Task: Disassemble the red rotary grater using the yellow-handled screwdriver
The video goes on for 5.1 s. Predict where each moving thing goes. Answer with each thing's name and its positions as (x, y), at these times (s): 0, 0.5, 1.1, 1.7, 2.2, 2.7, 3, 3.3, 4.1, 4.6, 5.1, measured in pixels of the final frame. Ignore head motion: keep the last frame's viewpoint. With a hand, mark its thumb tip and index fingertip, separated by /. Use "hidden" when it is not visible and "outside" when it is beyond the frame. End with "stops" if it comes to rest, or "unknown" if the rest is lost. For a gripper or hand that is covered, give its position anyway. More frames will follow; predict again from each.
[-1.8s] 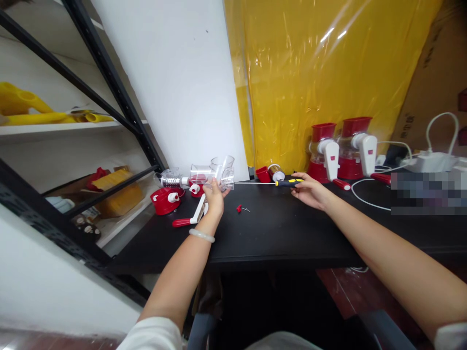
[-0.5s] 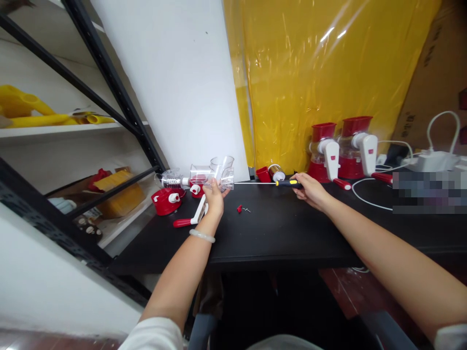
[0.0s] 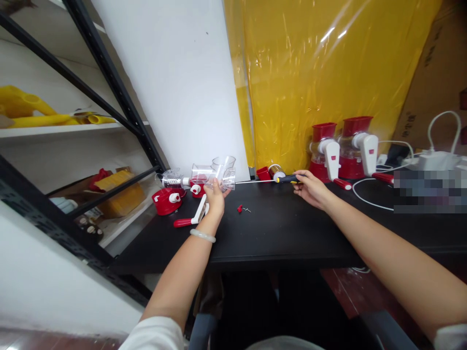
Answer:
clear plastic grater housing: (217, 173) (220, 174) (220, 173) (216, 173) (220, 171) (231, 177) stops
yellow and black screwdriver: (276, 180) (278, 180) (278, 180) (276, 184) (294, 172) (292, 182) (290, 184) (294, 181) (292, 171) (291, 172) (289, 174)
left hand: (214, 178)/(213, 181) (216, 178)/(214, 180) (215, 178)/(214, 180) (213, 177)/(212, 180) (228, 180)/(215, 176) (236, 185)/(224, 179) (235, 183)/(226, 180) (226, 179)/(229, 181) (230, 179)/(231, 181) stops
right hand: (293, 177)/(296, 175) (296, 177)/(298, 173) (302, 171)/(296, 172) (295, 173)/(291, 181) (314, 168)/(318, 169) (312, 173)/(316, 171) (307, 172)/(313, 173) (315, 165)/(317, 169) (321, 159)/(320, 166) (321, 159)/(321, 166) (319, 160)/(315, 167)

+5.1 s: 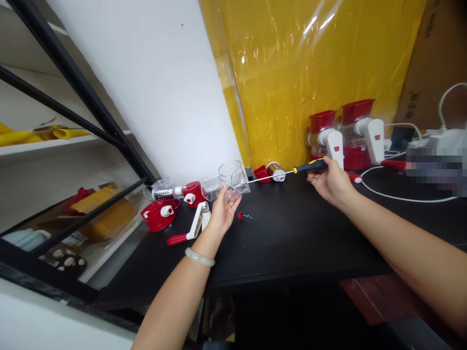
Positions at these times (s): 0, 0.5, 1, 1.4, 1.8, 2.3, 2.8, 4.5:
yellow and black screwdriver: (290, 172) (292, 172) (291, 172) (288, 172) (290, 174) (291, 175) (291, 177) (300, 180)
left hand: (226, 185)/(229, 187) (226, 185)/(229, 187) (226, 185)/(229, 188) (224, 185)/(227, 188) (225, 185)/(228, 188) (226, 186)/(228, 188) (225, 186)/(228, 187) (238, 193)/(224, 184)
right hand: (324, 153)/(319, 162) (324, 152)/(322, 161) (326, 153)/(322, 158) (324, 155)/(317, 156) (319, 155)/(314, 161) (323, 151)/(316, 164) (333, 146)/(317, 163) (322, 161)/(324, 170)

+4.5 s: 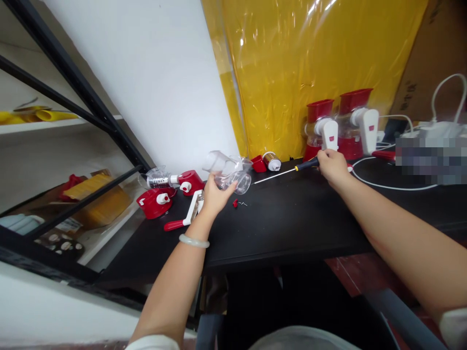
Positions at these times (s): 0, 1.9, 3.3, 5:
clear plastic grater housing: (228, 171) (218, 171) (223, 175) (222, 177)
yellow and black screwdriver: (293, 169) (280, 161) (279, 165) (278, 167)
left hand: (232, 181)/(220, 172) (211, 173)/(220, 175) (214, 173)/(225, 175) (216, 174)/(225, 177)
right hand: (315, 151)/(317, 160) (305, 141)/(301, 149) (304, 142)/(300, 153) (303, 142)/(296, 155)

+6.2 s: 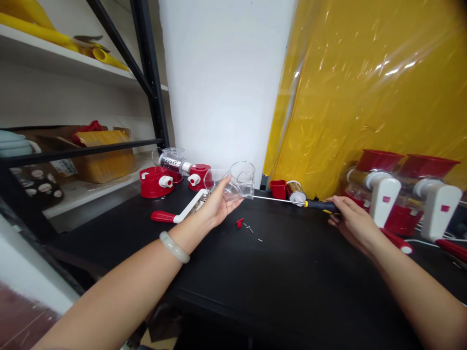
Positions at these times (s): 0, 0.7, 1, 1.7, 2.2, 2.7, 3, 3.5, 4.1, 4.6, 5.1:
clear plastic grater housing: (233, 181) (233, 179) (234, 180) (232, 177) (229, 171) (241, 180) (239, 180) (235, 177) (232, 176) (230, 175) (233, 161)
left hand: (233, 176)/(235, 181) (232, 175)/(236, 181) (232, 176)/(236, 182) (231, 174)/(233, 181) (235, 180)/(223, 176) (238, 177)/(237, 183) (231, 173)/(237, 178) (225, 171)/(232, 176) (222, 169)/(230, 174) (220, 169)/(229, 174) (213, 160)/(234, 164)
right hand: (330, 198)/(329, 202) (332, 203)/(331, 199) (336, 195)/(330, 205) (329, 198)/(330, 200) (335, 197)/(339, 205) (331, 196)/(338, 206) (333, 194)/(339, 205) (333, 196)/(336, 203) (330, 200)/(335, 203) (333, 199)/(334, 202) (336, 195)/(330, 203)

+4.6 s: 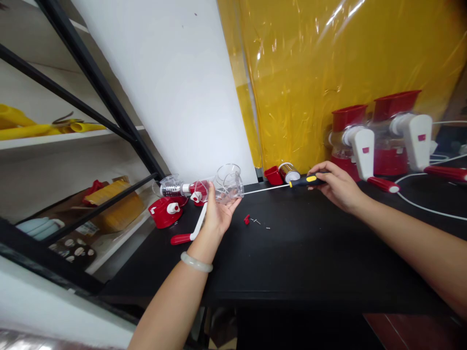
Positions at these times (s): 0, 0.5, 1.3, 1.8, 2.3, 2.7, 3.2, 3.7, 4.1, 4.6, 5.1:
clear plastic grater housing: (223, 184) (217, 172) (205, 182) (215, 121) (247, 110) (252, 116) (248, 111) (253, 110) stops
yellow and black screwdriver: (287, 185) (289, 182) (277, 190) (267, 190) (271, 191) (272, 191) (271, 191) (271, 194) stops
left hand: (210, 183)/(222, 182) (199, 179)/(219, 175) (206, 180)/(217, 178) (229, 121)/(201, 126) (266, 117)/(227, 118) (277, 136)/(231, 122) (277, 131)/(228, 122) (279, 134)/(230, 124) stops
right hand: (313, 172)/(315, 173) (315, 167)/(314, 175) (303, 179)/(298, 183) (272, 214)/(267, 202) (263, 211)/(271, 205) (267, 210)/(268, 204) (269, 210)/(270, 199) (269, 206)/(265, 191) (270, 204)/(267, 189) (272, 201)/(266, 184) (269, 206)/(270, 179)

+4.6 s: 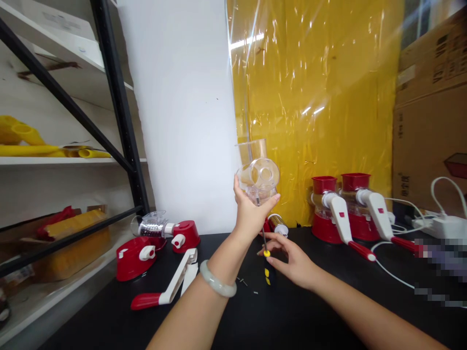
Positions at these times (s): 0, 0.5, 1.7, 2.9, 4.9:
right hand: (266, 258)/(260, 237) (262, 263)/(264, 232) (265, 269)/(264, 229) (267, 284)/(261, 235) (267, 275)/(262, 241)

